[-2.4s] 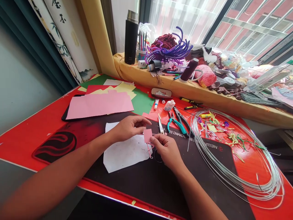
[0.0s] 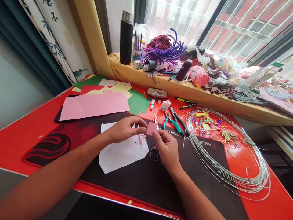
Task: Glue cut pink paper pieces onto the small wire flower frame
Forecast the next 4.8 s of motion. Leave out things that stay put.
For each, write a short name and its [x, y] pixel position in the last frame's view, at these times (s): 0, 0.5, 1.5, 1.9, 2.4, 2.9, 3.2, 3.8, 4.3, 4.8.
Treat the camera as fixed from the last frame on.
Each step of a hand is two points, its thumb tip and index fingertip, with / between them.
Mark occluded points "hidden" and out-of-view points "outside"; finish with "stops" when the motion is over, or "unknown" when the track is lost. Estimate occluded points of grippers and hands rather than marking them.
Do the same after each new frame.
small pink paper square: [152, 128] [146, 120] [136, 113] [136, 113] [133, 110] [130, 106] [130, 104] [133, 112] stops
metal scissors: [157, 126] [157, 126] [158, 136] [159, 141] [153, 134] [143, 132] [144, 133] stops
left hand: [149, 129]/[146, 129] [145, 122]/[141, 124] [137, 115]/[131, 115] [135, 115]/[134, 113] [133, 110]/[131, 110] [130, 105]/[128, 105] [130, 104]/[127, 105] [134, 111]/[133, 109] [136, 114]/[134, 111] [136, 114]/[135, 111]
right hand: [154, 132]/[152, 137] [149, 136]/[144, 138] [159, 152]/[156, 142] [160, 153]/[158, 141] [148, 141]/[151, 130] [144, 145]/[144, 129] stops

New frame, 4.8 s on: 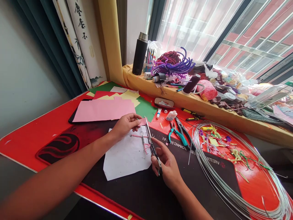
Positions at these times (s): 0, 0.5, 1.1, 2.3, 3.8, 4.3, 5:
small pink paper square: [142, 122] [142, 122] [142, 121] [146, 131] [145, 140] stops
metal scissors: [152, 144] [152, 144] [152, 144] [159, 141] [157, 142] stops
left hand: [144, 122]/[142, 120] [144, 122]/[142, 120] [144, 122]/[143, 119] [147, 132]/[144, 130] [142, 136]/[138, 145] [140, 139]/[133, 146] [140, 137]/[134, 145]
right hand: [151, 154]/[150, 138] [150, 155]/[150, 139] [149, 155]/[150, 139] [154, 148]/[157, 136] [152, 148]/[155, 137] stops

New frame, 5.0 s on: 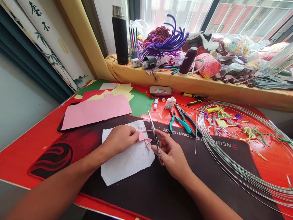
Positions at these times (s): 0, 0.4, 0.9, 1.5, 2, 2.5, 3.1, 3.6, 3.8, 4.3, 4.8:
small pink paper square: [143, 136] [143, 136] [143, 137] [143, 137] [141, 129] [148, 143] [136, 119] [137, 119] [136, 119] [136, 117] [133, 116]
metal scissors: [156, 136] [156, 136] [155, 137] [155, 137] [155, 136] [158, 134] [158, 134] [155, 133] [156, 134] [153, 137] [147, 140]
left hand: [138, 133]/[133, 143] [138, 134]/[134, 144] [137, 135]/[131, 142] [137, 135]/[132, 144] [141, 127]/[138, 134] [150, 140]/[150, 142] [139, 116]/[136, 121] [138, 119]/[134, 120] [138, 119]/[135, 120] [137, 118]/[133, 122] [135, 116]/[132, 119]
right hand: [151, 145]/[153, 131] [151, 145]/[153, 131] [151, 145]/[152, 131] [151, 146]/[152, 132] [151, 146]/[151, 132] [152, 144]/[150, 142] [152, 145]/[151, 143] [151, 146]/[149, 141] [151, 145]/[149, 141] [149, 151]/[147, 141] [147, 157]/[144, 141]

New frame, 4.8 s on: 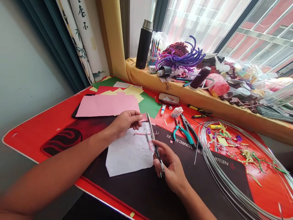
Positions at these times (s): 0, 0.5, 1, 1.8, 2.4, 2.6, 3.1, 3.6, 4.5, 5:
metal scissors: [154, 142] [153, 142] [153, 142] [153, 143] [153, 143] [153, 144] [153, 144] [154, 144] [166, 137] [163, 128]
right hand: [153, 157]/[150, 142] [153, 158]/[150, 143] [152, 158]/[149, 143] [152, 158]/[149, 145] [153, 158]/[149, 146] [152, 158]/[149, 147] [152, 158]/[149, 148] [151, 157]/[149, 149] [160, 140]/[161, 134] [160, 139]/[160, 130]

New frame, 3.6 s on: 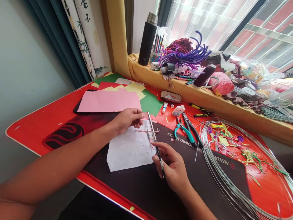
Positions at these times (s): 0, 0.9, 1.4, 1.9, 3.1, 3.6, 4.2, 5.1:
small pink paper square: [145, 116] [148, 116] [148, 118] [149, 120] [141, 150] [142, 146] [138, 154] [137, 154]
metal scissors: [155, 141] [167, 135] [164, 125] [160, 127] stops
small pink wire flower frame: [148, 134] [148, 134] [148, 134] [148, 134] [147, 133] [147, 130] [149, 132] [139, 113]
left hand: [147, 116]/[143, 118] [149, 117]/[145, 117] [151, 118]/[146, 119] [152, 121]/[148, 121] [146, 131]/[145, 133] [143, 130]/[146, 128] [141, 127]/[141, 129] [133, 110]/[133, 112]
right hand: [152, 154]/[150, 146] [161, 138]/[162, 132] [161, 136]/[161, 127] [162, 130]/[158, 125] [145, 148]/[143, 149] [146, 143]/[145, 143] [141, 151]/[140, 150] [141, 151]/[139, 150]

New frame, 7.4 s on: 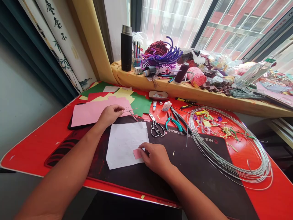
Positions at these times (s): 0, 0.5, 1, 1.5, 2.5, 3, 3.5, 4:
small pink paper square: [137, 153] [140, 145] [140, 137] [139, 138] stops
left hand: [124, 111]/[124, 110] [130, 112]/[130, 114] [135, 132]/[136, 133] [139, 134]/[137, 137] [137, 137]/[134, 140] [137, 135]/[135, 137] [138, 136]/[133, 137] [138, 135]/[132, 138]
right hand: [141, 150]/[139, 150] [142, 142]/[140, 143] [142, 137]/[140, 136] [140, 138]/[141, 139] [144, 137]/[144, 139] [144, 137]/[144, 139] [156, 129]/[155, 131] [185, 111]/[184, 110]

